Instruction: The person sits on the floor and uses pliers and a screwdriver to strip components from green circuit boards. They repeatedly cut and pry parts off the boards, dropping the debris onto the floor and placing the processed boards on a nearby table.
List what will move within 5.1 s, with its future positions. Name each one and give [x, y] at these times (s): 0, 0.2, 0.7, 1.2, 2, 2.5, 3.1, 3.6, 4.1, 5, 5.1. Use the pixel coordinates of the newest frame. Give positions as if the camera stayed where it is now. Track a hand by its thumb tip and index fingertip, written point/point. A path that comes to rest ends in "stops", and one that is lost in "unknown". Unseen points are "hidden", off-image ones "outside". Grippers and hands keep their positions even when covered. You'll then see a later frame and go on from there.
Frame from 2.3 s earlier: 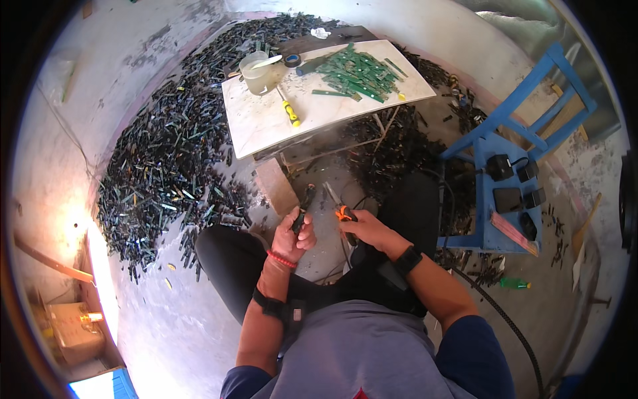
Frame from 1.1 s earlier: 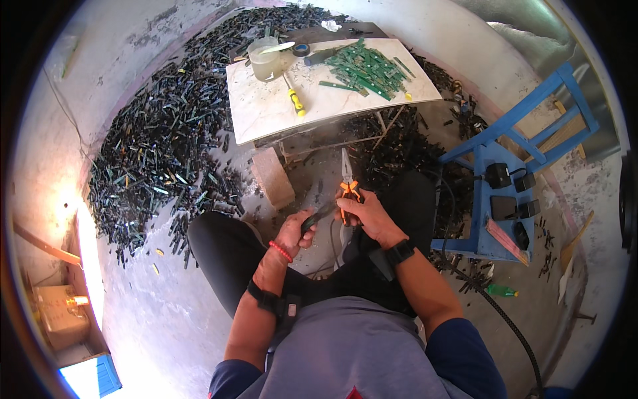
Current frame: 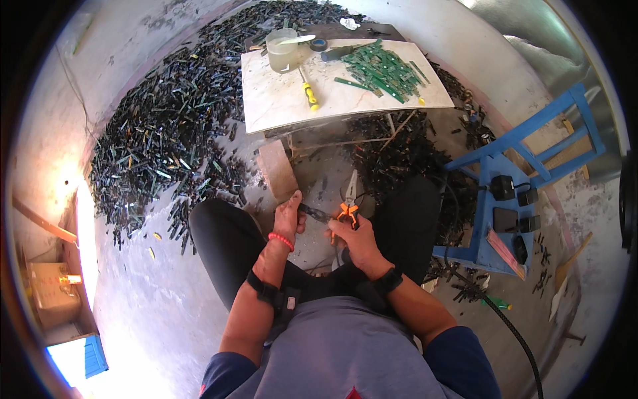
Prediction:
orange-handled needle-nose pliers: [348, 207] [343, 207] [344, 201] [327, 213] [337, 210] [348, 246] [344, 250] stops
narrow dark circuit board strip: [314, 212] [315, 214] [322, 222] [321, 228] [317, 227] [319, 227] [318, 231] stops
left hand: [297, 190]/[302, 207] [299, 191]/[302, 206] [314, 199]/[311, 216] [319, 210]/[314, 218] [312, 201]/[309, 214] [312, 198]/[308, 215] [314, 201]/[306, 214] stops
right hand: [333, 223]/[334, 219] [337, 218]/[332, 219] [339, 221]/[337, 217] [323, 228]/[322, 226] [335, 221]/[330, 224] [355, 256]/[349, 267] [352, 259]/[348, 273] stops

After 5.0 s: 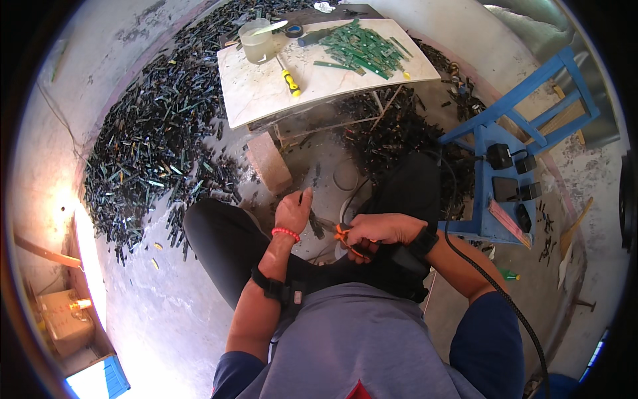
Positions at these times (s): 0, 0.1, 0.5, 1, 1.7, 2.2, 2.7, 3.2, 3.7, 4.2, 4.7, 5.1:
orange-handled needle-nose pliers: [341, 233] [342, 232] [343, 233] [344, 231] [346, 230] [346, 231] [342, 230] [342, 230] [330, 216] [338, 210] [336, 215] [333, 241]
narrow dark circuit board strip: [314, 221] [315, 221] [316, 221] [316, 222] [317, 222] [317, 222] [315, 221] [312, 218] [307, 188] [310, 190] [309, 187] [294, 206]
left hand: [310, 189]/[304, 202] [310, 189]/[304, 202] [310, 189]/[304, 203] [310, 190]/[305, 203] [310, 191]/[306, 204] [311, 190]/[306, 203] [310, 188]/[305, 202] [308, 183]/[306, 201] [297, 179]/[311, 203] [301, 185]/[307, 208] [284, 176]/[299, 201] [290, 177]/[305, 198]
right hand: [350, 247]/[352, 254] [352, 246]/[352, 254] [355, 246]/[356, 254] [356, 241]/[357, 250] [360, 241]/[361, 251] [362, 241]/[356, 249] [354, 237]/[359, 248] [353, 240]/[356, 250] [336, 230]/[325, 234] [347, 220]/[349, 212] [342, 232]/[336, 230] [344, 251]/[331, 258]

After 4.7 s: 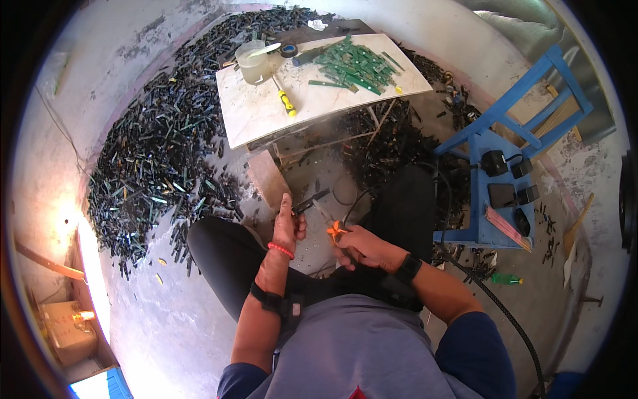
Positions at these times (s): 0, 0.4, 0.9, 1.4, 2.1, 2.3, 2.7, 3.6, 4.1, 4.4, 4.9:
orange-handled needle-nose pliers: [334, 229] [331, 255] [328, 240] [332, 230] [328, 226] [331, 225] [341, 214] [349, 226] [351, 226] [353, 227] [357, 224]
narrow dark circuit board strip: [308, 203] [293, 222] [309, 202] [316, 197] [313, 192] [311, 192] [310, 194] [315, 194] [321, 196] [325, 200] [329, 211]
left hand: [284, 193]/[299, 217] [289, 194]/[304, 214] [296, 193]/[302, 211] [307, 200]/[306, 210] [300, 198]/[301, 215] [299, 197]/[302, 218] [299, 195]/[306, 218] [305, 200]/[308, 224] [311, 204]/[310, 225] [318, 208]/[310, 224] [325, 220]/[312, 230]
right hand: [340, 245]/[334, 244] [341, 264]/[330, 270] [335, 254]/[325, 257] [337, 243]/[333, 247] [332, 242]/[337, 239] [337, 241]/[344, 233] [353, 220]/[355, 215] [361, 241]/[358, 248] [363, 241]/[364, 250] [365, 240]/[365, 247] [372, 235]/[372, 243]

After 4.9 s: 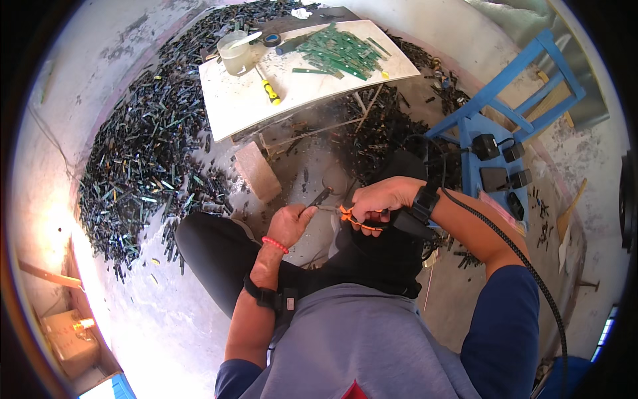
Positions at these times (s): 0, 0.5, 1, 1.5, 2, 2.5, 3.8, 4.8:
orange-handled needle-nose pliers: [346, 212] [343, 218] [337, 204] [332, 195] [333, 214] [324, 220] [318, 221] [315, 173]
narrow dark circuit board strip: [317, 200] [313, 198] [304, 187] [295, 183] [303, 183] [311, 184] [304, 183] [307, 196]
left hand: [314, 209]/[301, 220] [310, 207]/[301, 217] [302, 199]/[300, 212] [293, 194]/[299, 212] [300, 196]/[302, 213] [304, 198]/[306, 214] stops
right hand: [362, 222]/[362, 231] [352, 228]/[358, 237] [350, 212]/[352, 204] [344, 205]/[345, 198] [342, 227]/[331, 235] [331, 232]/[313, 241] [325, 235]/[306, 243] [314, 196]/[314, 193]

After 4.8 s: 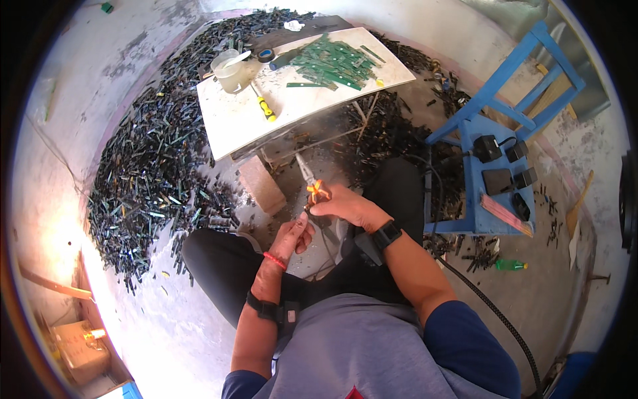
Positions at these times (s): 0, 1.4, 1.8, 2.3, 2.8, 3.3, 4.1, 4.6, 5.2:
orange-handled needle-nose pliers: [314, 187] [330, 201] [328, 199] [330, 206] [316, 236] [315, 233] [314, 232] [312, 233] [326, 220]
narrow dark circuit board strip: [307, 209] [304, 216] [311, 220] [297, 206] [298, 203] [302, 205] [305, 203] [305, 202] [301, 198]
left hand: [303, 214]/[311, 235] [291, 205]/[294, 221] [295, 207]/[302, 222] [285, 205]/[293, 222] [284, 202]/[294, 221] [291, 204]/[297, 224] stops
right hand: [314, 209]/[314, 206] [325, 227]/[325, 220] [332, 220]/[328, 215] [331, 217]/[328, 225] [319, 246]/[312, 254] [318, 240]/[309, 252] [315, 239]/[304, 252] [314, 236]/[303, 246] [334, 234]/[339, 227]

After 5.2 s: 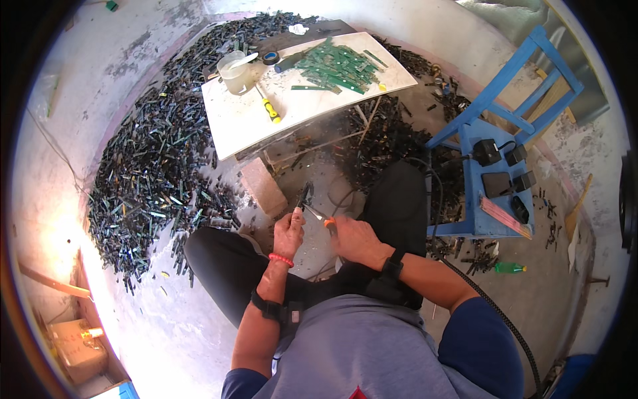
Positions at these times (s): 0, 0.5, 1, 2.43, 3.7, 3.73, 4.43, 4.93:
orange-handled needle-nose pliers: [328, 221] [326, 220] [329, 220] [333, 248] [329, 221] [331, 220] [340, 200] [335, 187]
narrow dark circuit board strip: [303, 199] [295, 210] [296, 212] [297, 230] [298, 212] [299, 211] [303, 208] [312, 219]
left hand: [297, 209]/[302, 226] [287, 206]/[299, 229] [287, 206]/[298, 229] [288, 206]/[296, 224] [292, 210]/[302, 232] [291, 209]/[301, 231] [289, 207]/[303, 231] [300, 213]/[310, 239]
right hand: [336, 235]/[340, 228] [336, 227]/[341, 222] [334, 233]/[340, 222] [338, 259]/[342, 264] [337, 231]/[339, 222] [337, 231]/[340, 221] [338, 212]/[330, 213] [327, 198]/[322, 194]

